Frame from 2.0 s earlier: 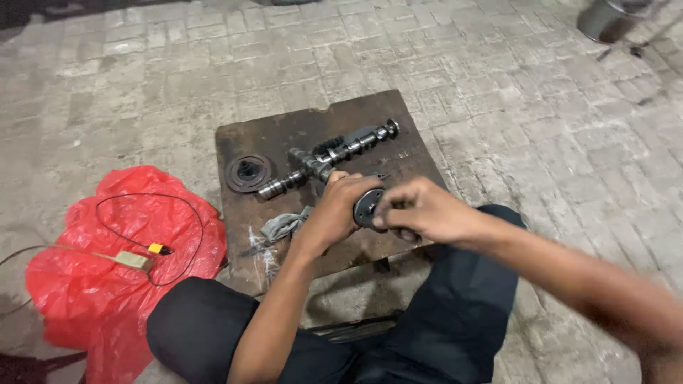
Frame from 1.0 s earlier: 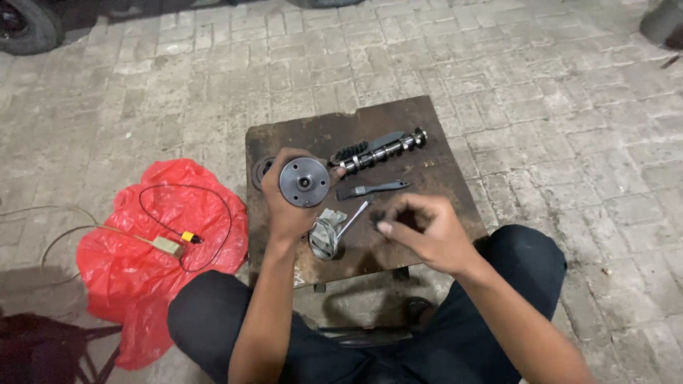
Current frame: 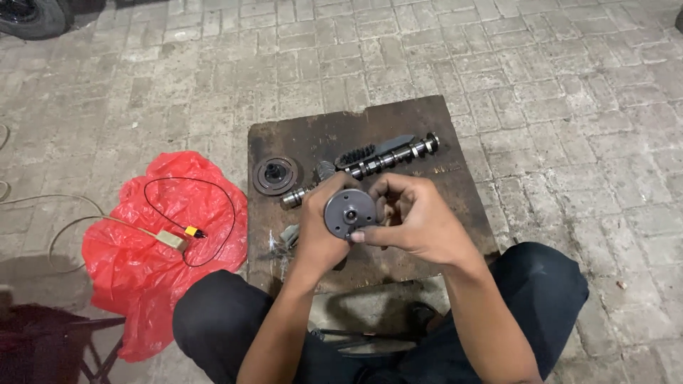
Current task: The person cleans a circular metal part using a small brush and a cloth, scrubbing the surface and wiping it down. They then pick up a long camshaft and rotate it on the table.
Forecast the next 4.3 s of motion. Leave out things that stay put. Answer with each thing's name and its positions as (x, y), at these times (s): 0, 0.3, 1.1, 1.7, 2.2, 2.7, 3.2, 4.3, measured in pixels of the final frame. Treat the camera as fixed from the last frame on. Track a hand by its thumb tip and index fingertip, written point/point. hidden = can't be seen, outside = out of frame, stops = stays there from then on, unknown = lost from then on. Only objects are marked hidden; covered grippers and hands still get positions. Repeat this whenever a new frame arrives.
small dark piece of sandpaper: (376, 226) (384, 207) (378, 222) (367, 224) (367, 223) (367, 228) (376, 208) (378, 196)
left hand: (370, 208)/(362, 199) (386, 208)/(367, 201) (376, 206)/(371, 196) (379, 190)/(363, 191) (377, 192)/(363, 191) (377, 193)/(366, 190) stops
right hand: (361, 237)/(370, 212) (374, 216)/(375, 219) (378, 225)/(379, 218) (369, 231)/(371, 220) (366, 220)/(376, 217) (367, 227)/(377, 227) (377, 208)/(386, 201) (382, 183)/(381, 209)

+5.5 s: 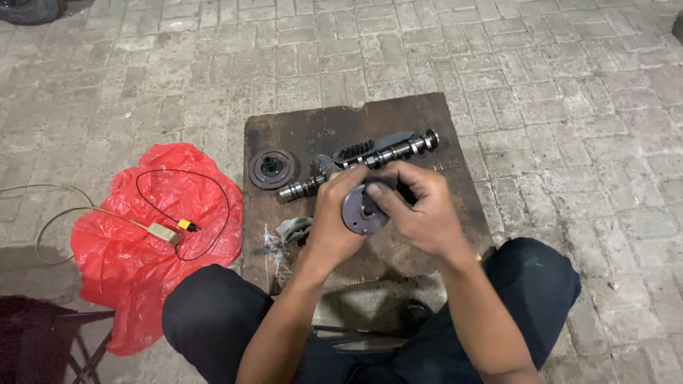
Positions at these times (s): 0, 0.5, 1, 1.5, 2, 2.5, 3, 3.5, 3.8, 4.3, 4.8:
steel camshaft with round flange: (357, 202) (354, 200) (354, 200) (355, 208) (355, 219) (352, 221) (351, 220) (350, 220) (342, 210) (343, 194) (346, 191)
small dark piece of sandpaper: (378, 189) (381, 198) (373, 220) (380, 195) (364, 210) (369, 211) (373, 213) (373, 209) (380, 208) (383, 200) (366, 208)
left hand: (389, 195)/(376, 200) (388, 193)/(372, 196) (391, 201)/(372, 196) (389, 214)/(371, 202) (387, 232)/(382, 218) (386, 238)/(387, 216) (372, 243)/(380, 215) (376, 243)/(377, 220) (371, 224)/(363, 203) (373, 196)/(362, 188) (378, 181)/(358, 178)
right hand: (374, 185)/(374, 194) (371, 193)/(368, 190) (362, 221)/(363, 193) (371, 193)/(378, 208) (348, 218)/(380, 232) (359, 216)/(379, 235) (359, 214)/(370, 236) (365, 211)/(367, 231) (367, 211)/(376, 229) (377, 206)/(374, 199) (365, 211)/(381, 217)

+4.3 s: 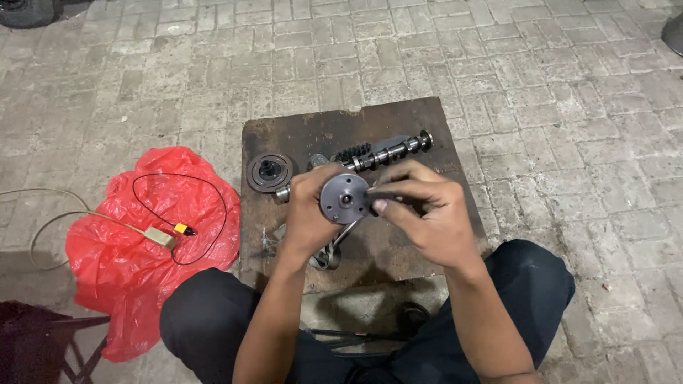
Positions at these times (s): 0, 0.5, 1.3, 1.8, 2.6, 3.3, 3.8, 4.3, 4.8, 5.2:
small dark piece of sandpaper: (381, 201) (364, 208) (375, 193) (373, 190) (374, 188) (367, 202) (360, 218) (376, 195) (366, 214) (370, 206)
left hand: (371, 197)/(360, 188) (376, 182)/(356, 179) (377, 177)/(358, 178) (377, 179)/(356, 177) (374, 175)/(351, 176) (367, 180)/(356, 177) (363, 183)/(353, 180) (369, 187)/(361, 180) stops
right hand: (375, 206)/(372, 199) (363, 211)/(379, 217) (369, 195)/(386, 210) (371, 193)/(390, 200) (373, 192)/(390, 200) (362, 203)/(369, 192) (354, 221)/(364, 196) (371, 194)/(379, 202) (365, 213)/(374, 197) (371, 199)/(376, 204)

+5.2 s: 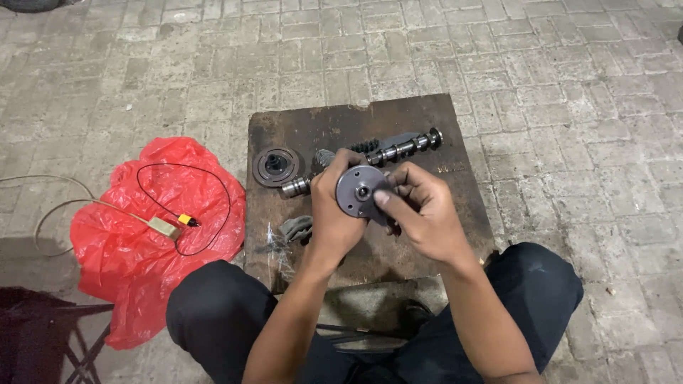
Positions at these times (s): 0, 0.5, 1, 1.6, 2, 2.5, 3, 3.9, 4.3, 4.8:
steel camshaft with round flange: (357, 187) (363, 190) (363, 188) (361, 187) (358, 188) (357, 188) (366, 193) (371, 186) (374, 180) (374, 188)
small dark piece of sandpaper: (379, 203) (393, 180) (389, 201) (392, 186) (378, 204) (387, 189) (417, 166) (408, 170) (407, 171) (409, 177)
left hand: (378, 181)/(369, 176) (388, 181)/(376, 176) (389, 187)/(375, 177) (385, 183)/(373, 176) (382, 187)/(372, 178) (380, 185)/(371, 177) (386, 180)/(358, 189) (384, 188)/(373, 173) (368, 199)/(393, 162) (382, 206)/(399, 177)
right hand: (379, 195)/(385, 201) (392, 178)/(385, 193) (390, 194)/(380, 184) (386, 178)/(373, 183) (379, 198)/(374, 183) (381, 182)/(375, 190) (415, 164)/(408, 171) (402, 166)/(394, 181) (399, 171)/(398, 185) (399, 181)/(400, 195)

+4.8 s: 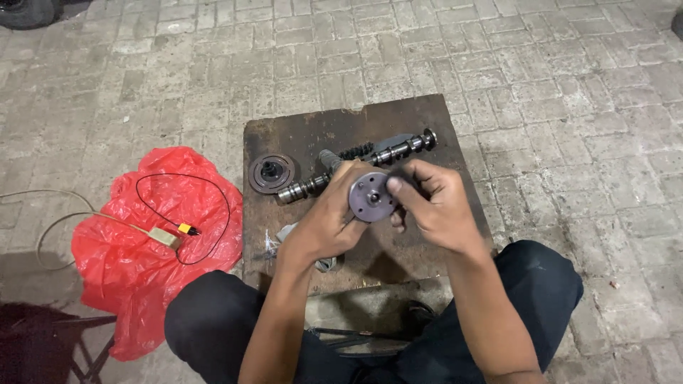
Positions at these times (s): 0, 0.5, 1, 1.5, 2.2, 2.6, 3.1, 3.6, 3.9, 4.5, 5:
steel camshaft with round flange: (366, 190) (370, 197) (314, 179) (252, 180) (347, 205) (372, 212) (378, 210) (372, 210) (376, 210) (374, 213) (380, 213)
small dark piece of sandpaper: (400, 178) (394, 173) (419, 152) (386, 159) (421, 175) (434, 178) (436, 175) (425, 179) (419, 176) (355, 210) (345, 212)
left hand: (375, 207)/(390, 178) (374, 213)/(393, 197) (345, 175)/(304, 133) (180, 155)/(204, 176) (271, 179)/(283, 194) (308, 197)/(314, 207) (328, 212)/(324, 218) (334, 229)/(316, 194) (328, 232)/(315, 194) (321, 231)/(312, 202) (325, 230)/(319, 212)
right hand: (390, 182)/(392, 196) (388, 171)/(395, 195) (416, 151)/(409, 170) (380, 163)/(377, 175) (420, 173)/(420, 176) (436, 180)/(437, 189) (439, 179)/(440, 187) (425, 183)/(430, 186) (415, 183)/(418, 175) (352, 213)/(352, 209) (345, 224)/(344, 205)

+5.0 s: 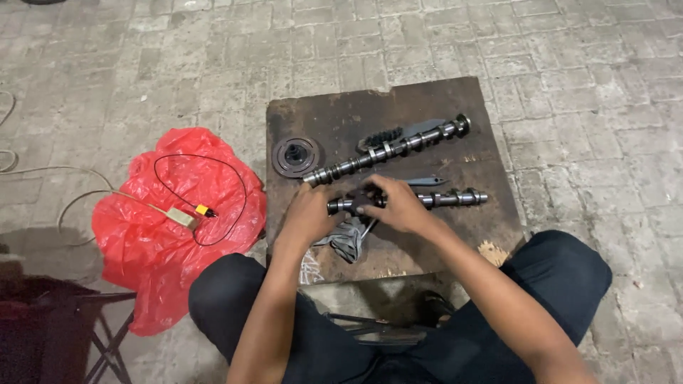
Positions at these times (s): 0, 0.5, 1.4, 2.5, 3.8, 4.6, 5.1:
steel camshaft with round flange: (399, 202) (398, 202) (399, 203) (392, 203) (390, 206) (386, 206) (393, 207)
small dark piece of sandpaper: (364, 199) (360, 197) (358, 194) (451, 177) (441, 209) (436, 203) (432, 191)
right hand: (364, 212)/(363, 192) (360, 200)/(361, 198) (359, 198)/(362, 200) (447, 185)/(452, 174) (434, 217)/(439, 205) (431, 203)/(433, 206) (431, 196)/(433, 200)

